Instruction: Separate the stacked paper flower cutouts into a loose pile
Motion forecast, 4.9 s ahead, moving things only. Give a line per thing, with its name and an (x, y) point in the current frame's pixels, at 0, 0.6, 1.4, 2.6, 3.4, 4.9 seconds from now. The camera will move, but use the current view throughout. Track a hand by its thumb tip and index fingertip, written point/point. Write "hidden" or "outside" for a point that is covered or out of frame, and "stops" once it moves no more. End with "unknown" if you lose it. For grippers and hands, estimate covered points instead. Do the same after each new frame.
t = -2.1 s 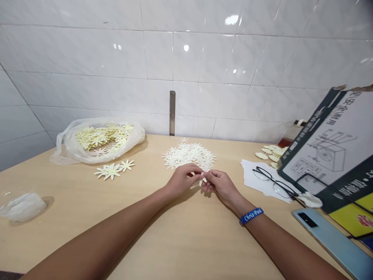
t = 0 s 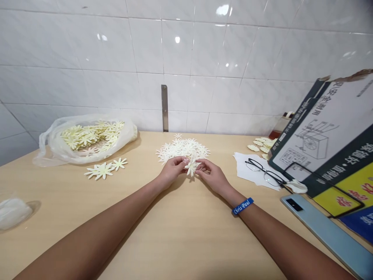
left hand: (193, 161)/(191, 165) (186, 157)/(183, 162) (191, 162)/(190, 163) (194, 163)/(192, 167) (189, 160)/(188, 163) (187, 159)/(187, 159)
right hand: (196, 172)/(194, 164) (207, 162)/(205, 164) (209, 160)/(207, 149) (196, 168)/(197, 172) (212, 158)/(209, 158) (212, 156)/(210, 158)

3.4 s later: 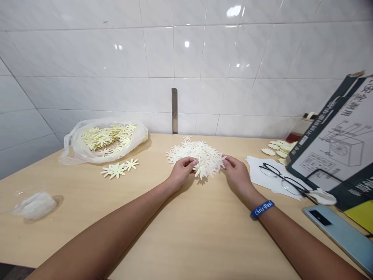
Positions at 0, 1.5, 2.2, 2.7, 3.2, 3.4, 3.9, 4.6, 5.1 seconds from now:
stack of pale yellow paper flowers: (202, 167) (202, 164) (204, 178) (206, 177) (206, 170) (203, 174) (209, 179) (204, 171) (206, 182)
single white paper flower: (217, 162) (219, 163) (225, 162) stops
left hand: (199, 162)/(198, 166) (197, 161)/(197, 161) (206, 169)/(204, 174) (209, 172)/(207, 174) (203, 164)/(201, 169) (203, 163)/(199, 171) (209, 172)/(207, 175) (204, 164)/(200, 171) (207, 168)/(203, 178)
right hand: (223, 160)/(220, 161) (223, 159)/(221, 161) (204, 173)/(205, 176) (207, 171)/(208, 176) (220, 161)/(222, 169) (222, 161)/(222, 161) (207, 171)/(209, 176) (229, 157)/(229, 160) (207, 173)/(205, 175)

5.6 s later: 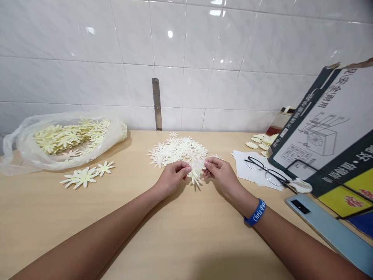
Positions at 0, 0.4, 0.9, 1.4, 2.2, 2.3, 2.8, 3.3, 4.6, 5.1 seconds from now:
stack of pale yellow paper flowers: (194, 176) (191, 173) (190, 172) (193, 182) (186, 165) (191, 172) (193, 169) (192, 175) (192, 173) (191, 176)
left hand: (192, 168)/(190, 173) (188, 165)/(186, 172) (187, 163)/(185, 169) (195, 170)/(191, 176) (189, 166)/(183, 162) (189, 168)/(186, 165) (191, 171)/(187, 162) (194, 171)/(190, 172) (193, 168)/(192, 169) (194, 172)/(184, 178)
right hand: (203, 163)/(205, 168) (214, 155)/(211, 156) (213, 156)/(210, 153) (195, 176)/(192, 179) (202, 166)/(204, 162) (201, 166)/(206, 168) (205, 174)/(203, 163) (195, 172)/(198, 176) (196, 172)/(197, 176) (193, 176)/(196, 178)

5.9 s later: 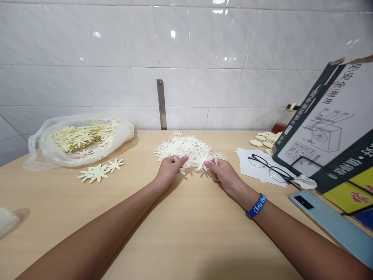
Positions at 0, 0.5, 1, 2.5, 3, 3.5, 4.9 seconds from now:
stack of pale yellow paper flowers: (202, 163) (202, 163) (201, 169) (207, 172) (201, 173) (206, 167) hidden
left hand: (189, 156)/(179, 170) (182, 156)/(186, 152) (202, 167)/(196, 175) (181, 155)/(185, 153) (198, 164)/(198, 176) (179, 169)/(189, 163) (180, 159)/(182, 148)
right hand: (204, 162)/(214, 168) (203, 162)/(212, 169) (199, 168)/(210, 174) (200, 164)/(202, 172) (197, 167)/(203, 180) (207, 156)/(200, 167) (207, 155)/(226, 135)

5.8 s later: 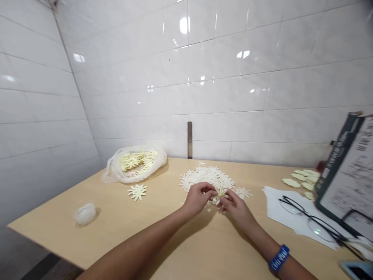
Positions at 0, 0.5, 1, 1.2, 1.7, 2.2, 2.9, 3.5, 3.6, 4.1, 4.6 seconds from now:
stack of pale yellow paper flowers: (220, 194) (224, 205) (222, 210) (220, 201) (221, 201) (222, 205) (225, 210) (217, 200) (218, 200) (220, 200) (220, 203)
left hand: (212, 192)/(213, 192) (222, 199)/(219, 206) (220, 197)/(217, 210) (217, 196)/(223, 202) (217, 193)/(220, 202) (215, 192)/(213, 198) (219, 193)/(211, 204) (218, 193)/(214, 196) (220, 195)/(214, 195) (219, 193)/(217, 202) (220, 196)/(214, 202)
right hand: (221, 196)/(221, 197) (221, 198)/(228, 211) (220, 197)/(228, 213) (221, 197)/(224, 208) (220, 197)/(218, 193) (219, 197)/(219, 200) (214, 202)/(221, 207) (222, 197)/(224, 198) (221, 195)/(224, 201) (222, 195)/(224, 201) (219, 197)/(224, 206)

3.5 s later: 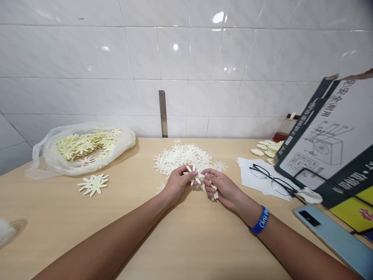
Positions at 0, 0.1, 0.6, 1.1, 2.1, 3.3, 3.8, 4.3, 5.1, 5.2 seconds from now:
stack of pale yellow paper flowers: (196, 178) (197, 178) (200, 178) (199, 180) (192, 171) (192, 177) (183, 171) (183, 171) (197, 178) (200, 169)
left hand: (199, 172)/(194, 174) (200, 173)/(194, 174) (200, 172)/(198, 181) (201, 175)/(194, 181) (194, 169)/(190, 165) (204, 178)/(200, 182) (195, 168)/(191, 172) (195, 166)/(192, 169) (205, 186)/(198, 165) (206, 180)/(192, 156)
right hand: (203, 175)/(205, 175) (201, 173)/(205, 178) (202, 173)/(204, 178) (199, 176)/(204, 184) (205, 172)/(211, 179) (202, 173)/(210, 184) (210, 166)/(209, 167) (221, 161)/(221, 162) (201, 178)/(205, 187) (205, 173)/(209, 182)

